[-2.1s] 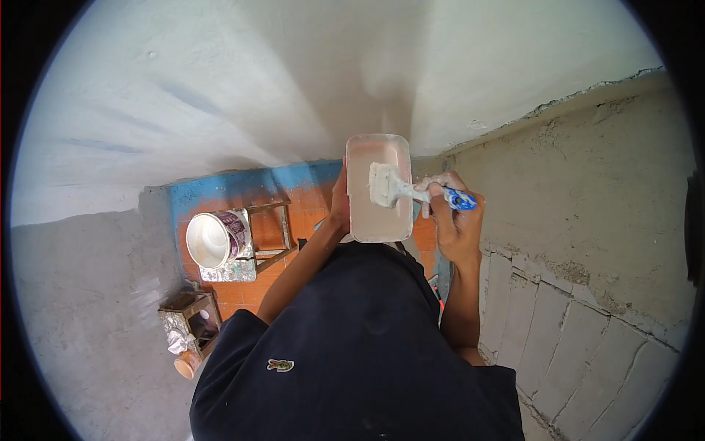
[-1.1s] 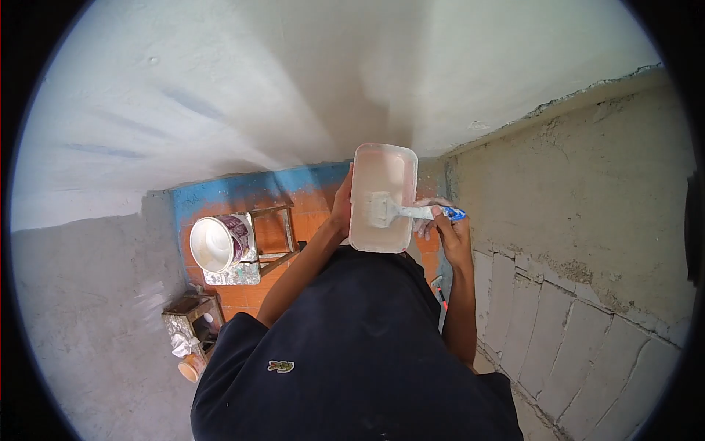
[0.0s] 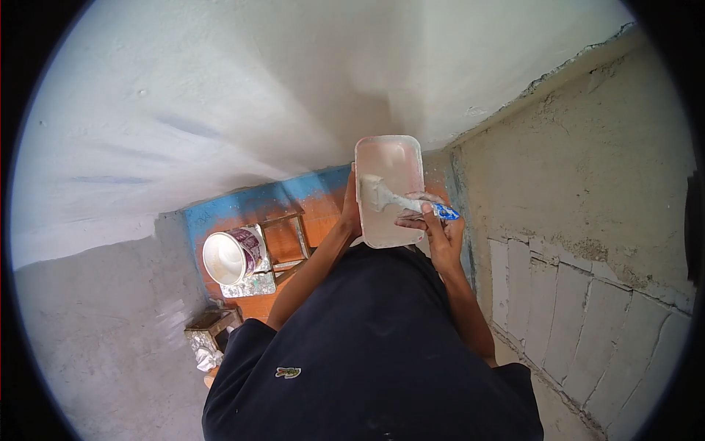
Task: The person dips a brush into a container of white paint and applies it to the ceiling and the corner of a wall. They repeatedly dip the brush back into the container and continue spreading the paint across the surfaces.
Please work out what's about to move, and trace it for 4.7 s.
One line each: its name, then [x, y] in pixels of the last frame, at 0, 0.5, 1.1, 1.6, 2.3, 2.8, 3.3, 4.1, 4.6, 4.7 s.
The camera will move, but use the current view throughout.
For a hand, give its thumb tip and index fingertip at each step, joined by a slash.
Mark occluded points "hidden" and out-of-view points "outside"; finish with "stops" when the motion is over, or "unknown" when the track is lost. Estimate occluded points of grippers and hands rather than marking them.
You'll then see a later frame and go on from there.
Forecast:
rectangular plastic paint container: [390, 192] [388, 198] [381, 193] [383, 197] [390, 189] [385, 196] [379, 192] [385, 187] [374, 184] [369, 182]
paintbrush with blue-tipped handle: [405, 203] [421, 186] [415, 201] [412, 211] [410, 206] [410, 184] [410, 193] [406, 192] [415, 184] [418, 184]
left hand: [351, 166]/[386, 162] [350, 172]/[384, 168] [342, 167]/[378, 161] [346, 169]/[379, 166] [349, 168]/[385, 162] [345, 173]/[380, 164] [338, 170]/[374, 164] [346, 170]/[380, 164] [333, 169]/[364, 160] [329, 168]/[360, 157]
right hand: [426, 204]/[412, 198] [451, 190]/[432, 185] [430, 205]/[419, 200] [427, 209]/[416, 205] [429, 202]/[418, 200] [437, 186]/[426, 183] [438, 183]/[426, 192] [430, 184]/[420, 191] [458, 176]/[434, 185] [469, 177]/[440, 187]

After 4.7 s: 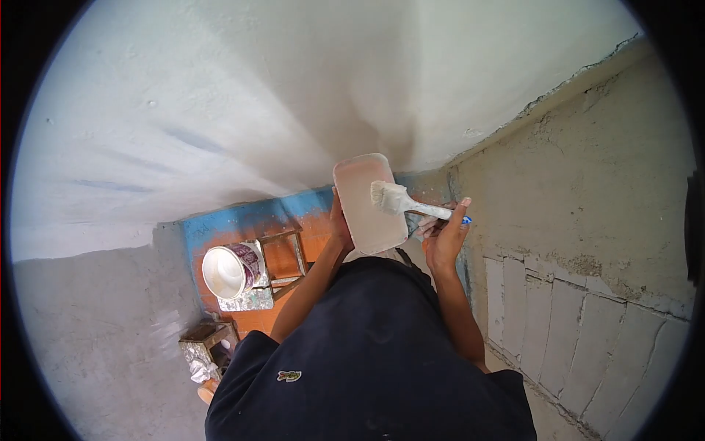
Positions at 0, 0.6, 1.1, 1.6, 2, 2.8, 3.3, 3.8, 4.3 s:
rectangular plastic paint container: [370, 204] [335, 200] [343, 197] [389, 182] [435, 174] hidden hidden hidden hidden
paintbrush with blue-tipped handle: [418, 207] [425, 157] [426, 149] [477, 143] [482, 147] [498, 128] [494, 133] [550, 93] [576, 91]
left hand: [332, 189]/[362, 179] [299, 200]/[325, 183] [312, 200]/[336, 178] [366, 180]/[385, 161] [420, 168]/[435, 152] unknown
right hand: [467, 200]/[439, 210] [457, 168]/[438, 173] [445, 159]/[433, 160] [480, 154]/[475, 160] [487, 146]/[478, 150] [501, 129]/[492, 136] [497, 135]/[490, 142] [553, 104]/[541, 112] [578, 97]/[566, 106]

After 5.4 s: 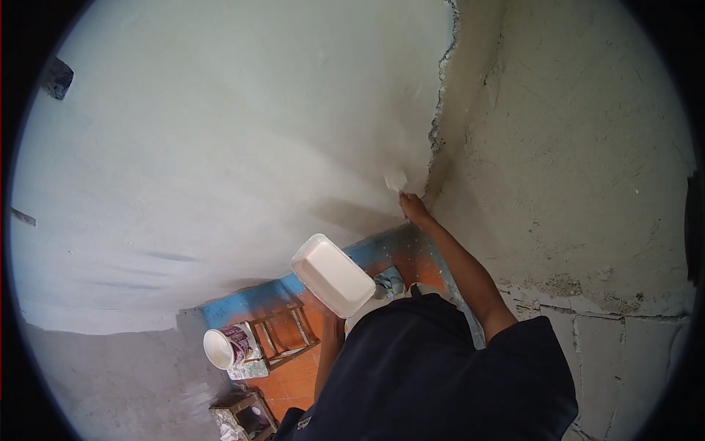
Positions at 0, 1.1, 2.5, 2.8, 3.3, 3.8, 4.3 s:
paintbrush with blue-tipped handle: [400, 190] [407, 101] [412, 94] [404, 183] [406, 112] [409, 152] [405, 182]
right hand: [398, 186]/[400, 202] [406, 116]/[406, 138] [413, 107]/[409, 131] [403, 184]/[403, 197] [408, 122]/[408, 144] [408, 152]/[409, 170] [404, 186]/[403, 198]

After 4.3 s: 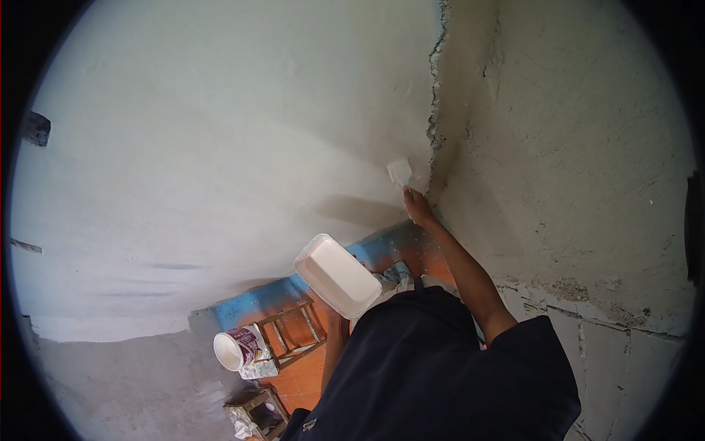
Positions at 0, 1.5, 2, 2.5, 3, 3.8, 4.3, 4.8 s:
rectangular plastic paint container: [338, 277] [318, 277] [298, 283] [308, 266] [283, 291] [294, 302] stops
paintbrush with blue-tipped handle: [404, 183] [397, 185] [390, 138] [385, 131] [360, 27] outside [387, 156] [341, 5]
left hand: [308, 279]/[334, 251] [293, 288]/[318, 253] [268, 287]/[296, 265] [275, 263]/[303, 245] [260, 288]/[290, 271] [269, 298]/[296, 281] [264, 296]/[290, 280] [267, 303]/[298, 282]
right hand: [403, 187]/[402, 199] [394, 189]/[397, 195] [391, 139]/[395, 156] [378, 135]/[386, 145] [385, 64]/[378, 37] outside [401, 159]/[392, 140] [353, 41]/outside

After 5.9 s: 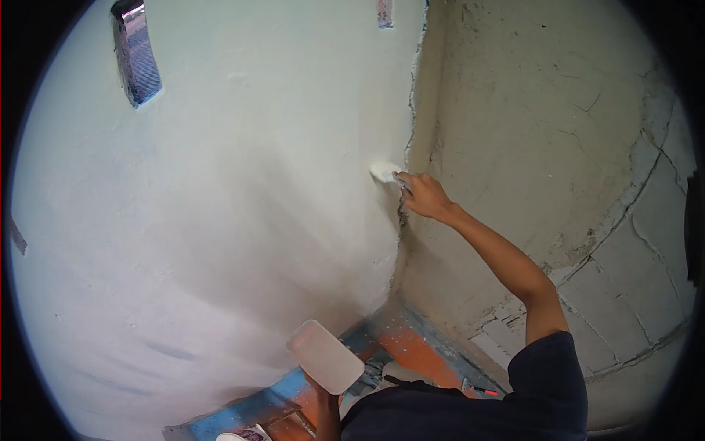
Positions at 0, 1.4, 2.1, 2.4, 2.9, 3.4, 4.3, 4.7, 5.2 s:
rectangular plastic paint container: [325, 357] [324, 367] [336, 351] [338, 341] [347, 320] [353, 321] stops
paintbrush with blue-tipped handle: [397, 179] [377, 188] [362, 194] [371, 273] [362, 216] [375, 198] [372, 203] [368, 275] [370, 240]
left hand: [300, 360]/[323, 339] [303, 373]/[324, 348] [315, 359]/[337, 334] [320, 346]/[342, 324] [336, 322]/[350, 304] [340, 325]/[354, 304] stops
right hand: [408, 188]/[399, 170] [383, 206]/[381, 184] [368, 202]/[369, 203] [370, 267]/[373, 272] [366, 224]/[365, 225] [378, 202]/[376, 217] [376, 210]/[377, 223] [371, 274]/[371, 281] [373, 244]/[370, 251]

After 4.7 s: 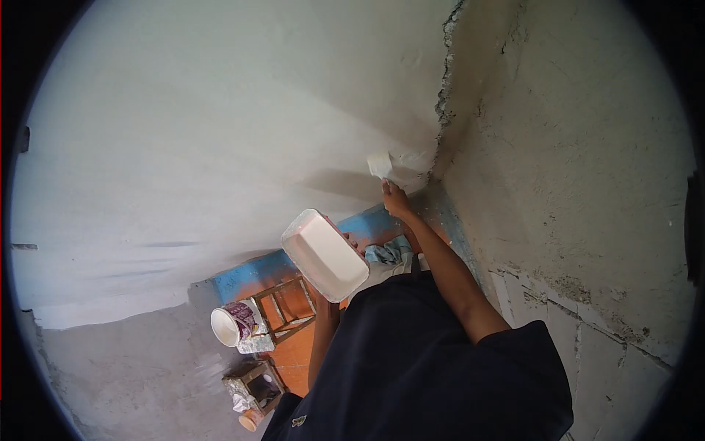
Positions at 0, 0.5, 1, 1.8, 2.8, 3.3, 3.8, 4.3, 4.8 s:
paintbrush with blue-tipped handle: [383, 176] [378, 145] [386, 167] [379, 162] [359, 134] [424, 180] [442, 124] [437, 131] [436, 132]
left hand: [312, 259]/[337, 234] [308, 258]/[336, 231] [296, 251]/[322, 221] [301, 256]/[327, 225] [299, 275]/[327, 244] unknown
right hand: [385, 179]/[387, 184] [377, 156]/[378, 159] [383, 167]/[384, 182] [373, 159]/[377, 173] [362, 140]/[362, 162] [421, 175]/[420, 187] [445, 132]/[438, 146] [431, 146]/[438, 140] [436, 137]/[443, 147]

